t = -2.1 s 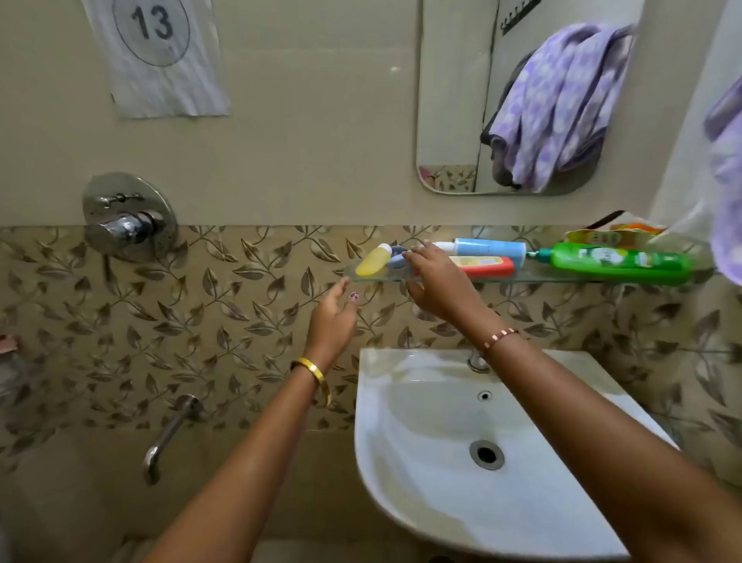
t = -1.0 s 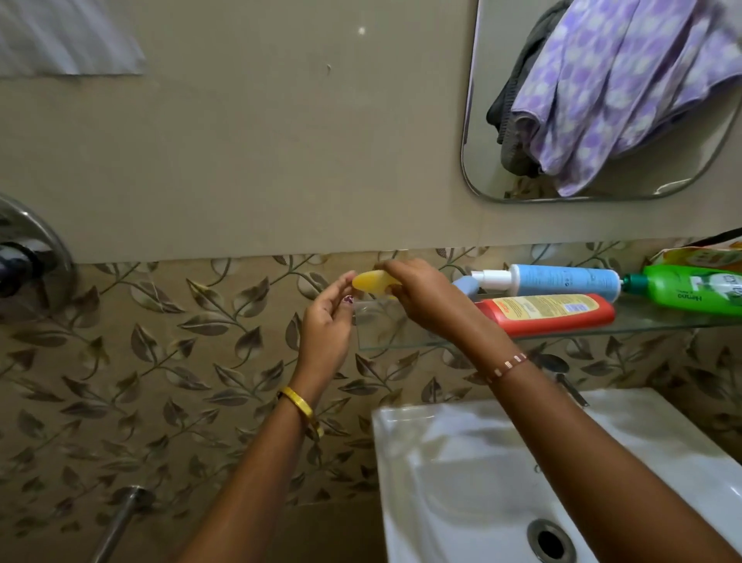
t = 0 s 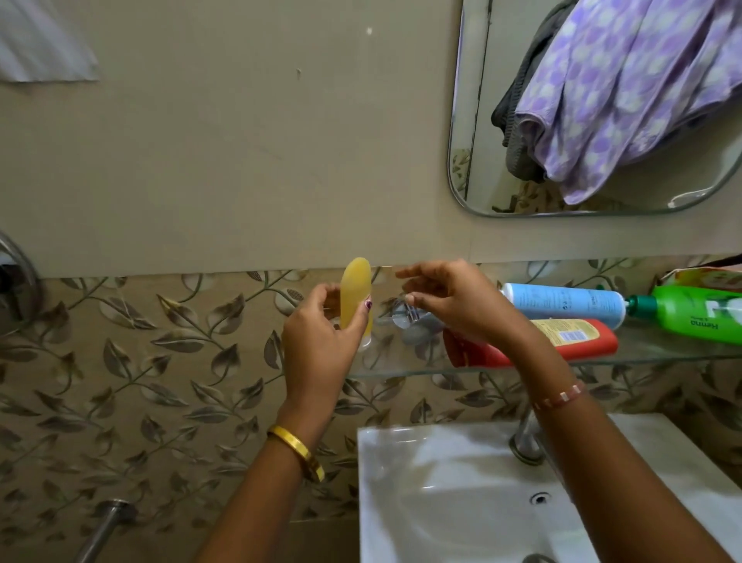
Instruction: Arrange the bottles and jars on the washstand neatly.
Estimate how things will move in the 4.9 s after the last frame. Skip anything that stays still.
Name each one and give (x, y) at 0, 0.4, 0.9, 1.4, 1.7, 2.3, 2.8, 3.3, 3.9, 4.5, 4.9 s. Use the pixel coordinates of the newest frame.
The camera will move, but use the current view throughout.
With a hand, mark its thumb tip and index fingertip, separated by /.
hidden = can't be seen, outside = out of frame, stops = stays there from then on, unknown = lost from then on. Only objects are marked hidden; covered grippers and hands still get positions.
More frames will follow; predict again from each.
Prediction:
small lavender-blue squeeze bottle: (430, 322) (431, 300) (431, 272) (438, 280) (437, 284) (411, 296) (404, 300) (414, 301) stops
red shampoo bottle: (539, 342) (539, 342) (539, 342) (539, 342) (539, 342) (539, 342) (539, 342) (516, 347) (522, 346) (519, 278) (557, 275)
left hand: (370, 299)/(348, 285) (373, 295)/(354, 279) (366, 290)/(327, 263) (435, 319)/(406, 275) (427, 317)/(421, 278) (336, 319)/(330, 289) (337, 319)/(324, 284) (470, 360)/(489, 337) (458, 341)/(474, 321) (470, 322)/(481, 297) (518, 305)/(510, 276)
right hand: (404, 295)/(394, 268) (421, 327)/(406, 316) (430, 263)/(427, 241) (453, 253)/(456, 245) (437, 276)/(433, 241) (394, 300)/(404, 258) (387, 309)/(401, 263) (522, 371)/(507, 316) (513, 362)/(490, 329) (514, 310)/(510, 275) (549, 263)/(549, 247)

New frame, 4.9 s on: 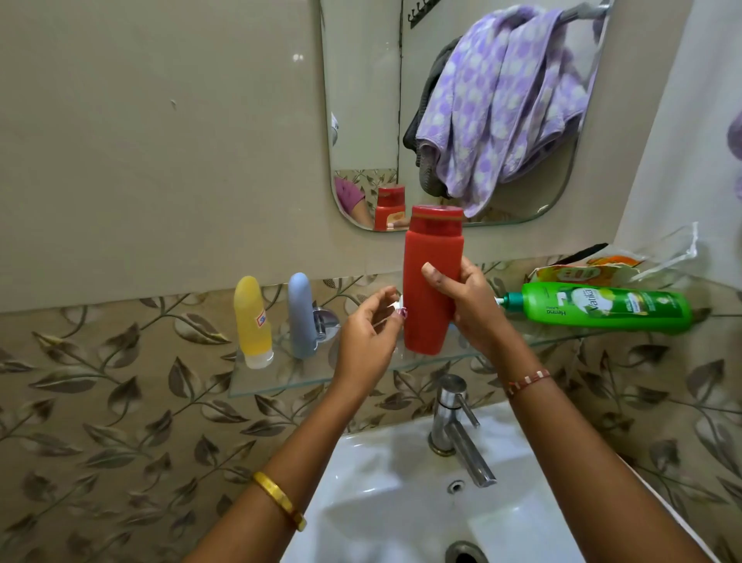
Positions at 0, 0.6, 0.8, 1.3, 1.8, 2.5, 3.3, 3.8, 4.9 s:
red shampoo bottle: (431, 280) (410, 272) (393, 271) (381, 274) (371, 273) (365, 273) stops
light blue bottle with white pump: (397, 306) (397, 306) (397, 306) (397, 306) (397, 306) (432, 307) (474, 262) (470, 264) (430, 277)
left hand: (401, 309)/(395, 284) (418, 310)/(387, 266) (413, 308)/(392, 264) (379, 313)/(375, 275) (363, 313)/(351, 277) (380, 323)/(383, 289) (433, 303)/(424, 277) (457, 304)/(443, 271) (468, 317)/(465, 280)
right hand: (420, 269)/(420, 255) (415, 283)/(412, 253) (406, 291)/(407, 249) (388, 313)/(389, 285) (376, 314)/(378, 290) (422, 305)/(420, 273) (459, 257)/(456, 247) (452, 266)/(452, 250) (483, 272)/(479, 254)

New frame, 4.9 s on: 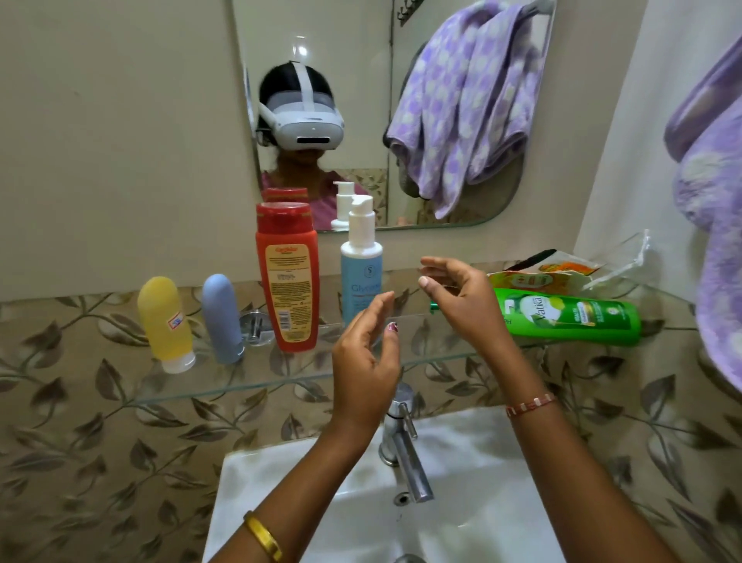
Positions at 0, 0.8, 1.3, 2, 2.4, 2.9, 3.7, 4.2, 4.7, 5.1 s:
green Vatika pump bottle: (553, 316) (522, 312) (525, 311) (537, 331) (537, 330) (539, 332) (471, 292) (451, 261) (442, 257) (441, 258)
orange and white plastic sachets: (544, 272) (544, 272) (544, 272) (561, 288) (564, 293) (574, 293) stops
left hand: (393, 325)/(389, 286) (510, 340)/(516, 336) (517, 337)/(525, 344) (521, 312)/(523, 315) (520, 313)/(521, 315) (526, 316)/(526, 315) (468, 271)/(468, 268) (451, 243)/(448, 228) (426, 276)/(423, 248) (422, 279)/(415, 250)
right hand: (421, 278)/(420, 258) (541, 341)/(527, 281) (540, 346)/(526, 279) (556, 314)/(552, 296) (597, 308)/(584, 298) (630, 342)/(611, 322) (477, 314)/(476, 279) (444, 283)/(455, 254) (436, 278)/(447, 256) (438, 286)/(448, 261)

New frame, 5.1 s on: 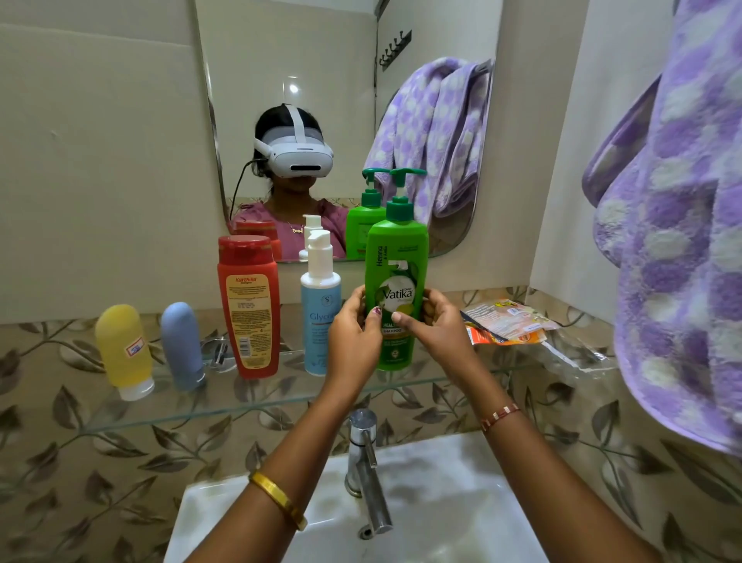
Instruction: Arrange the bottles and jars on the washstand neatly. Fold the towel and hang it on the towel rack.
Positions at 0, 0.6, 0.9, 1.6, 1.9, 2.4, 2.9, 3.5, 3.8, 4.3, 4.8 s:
purple and white dotted towel: (679, 232) (679, 232) (679, 232) (679, 232) outside outside outside outside outside outside outside
left hand: (377, 308)/(372, 280) (368, 292)/(357, 254) (388, 248)/(388, 207) outside unknown
right hand: (393, 315)/(403, 291) (417, 284)/(442, 263) (432, 237)/(458, 206) unknown

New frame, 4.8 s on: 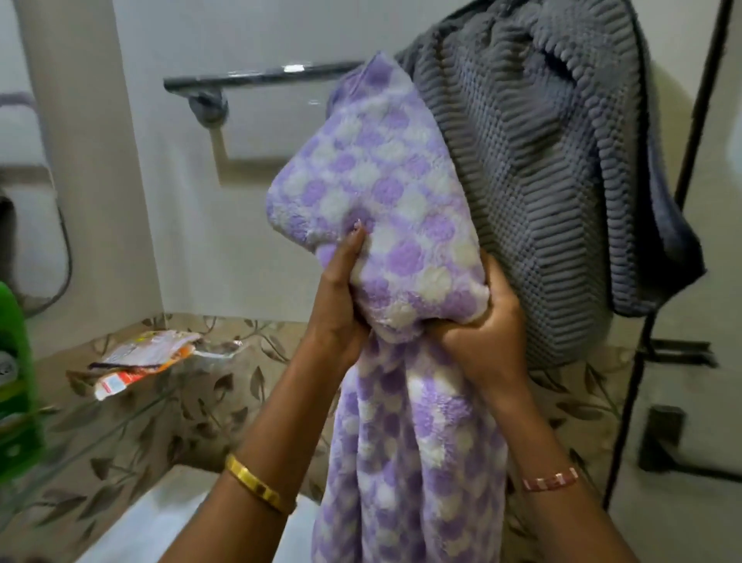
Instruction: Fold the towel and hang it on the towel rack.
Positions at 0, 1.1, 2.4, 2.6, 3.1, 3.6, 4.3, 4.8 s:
purple and white dotted towel: (400, 313) outside outside outside outside outside outside outside
left hand: (367, 229)/(385, 223) outside outside outside outside/(531, 550) outside outside outside
right hand: (421, 314)/(445, 253) outside/(570, 472) outside outside/(517, 560) outside outside outside (583, 482)/(578, 469)

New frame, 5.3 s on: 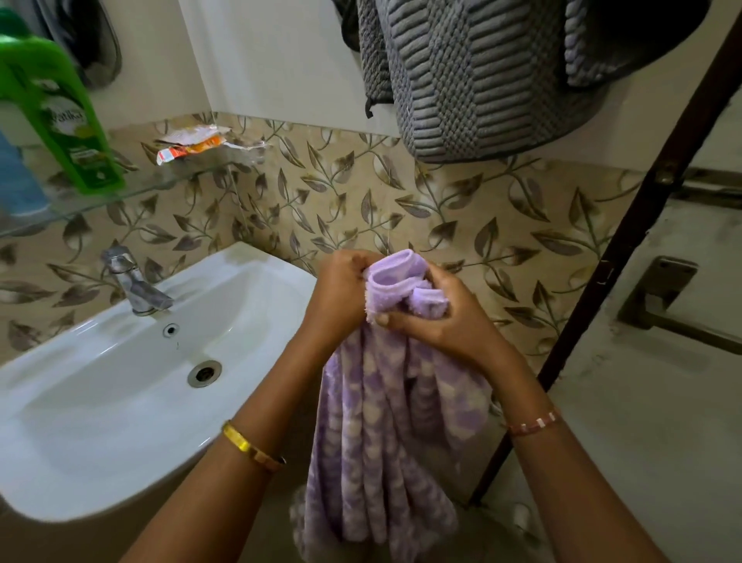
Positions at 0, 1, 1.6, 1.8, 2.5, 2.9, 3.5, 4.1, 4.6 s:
purple and white dotted towel: (383, 400) (430, 374) (415, 376) (409, 366) (412, 366) (393, 373) (434, 346) (417, 354) (405, 359)
left hand: (400, 280)/(374, 292) (346, 302)/(361, 323) (402, 289)/(404, 291) (362, 322)/(369, 330) (394, 274)/(392, 292) (395, 237)/(395, 259) (361, 275)/(374, 280) (391, 255)/(386, 252) (376, 246)/(377, 253)
right hand: (386, 310)/(388, 276) (445, 248)/(463, 247) (441, 219)/(450, 206) (481, 199)/(497, 187) (450, 214)/(471, 203) (375, 313)/(389, 218) (472, 219)/(486, 207) (420, 241)/(444, 213) (382, 321)/(380, 225)

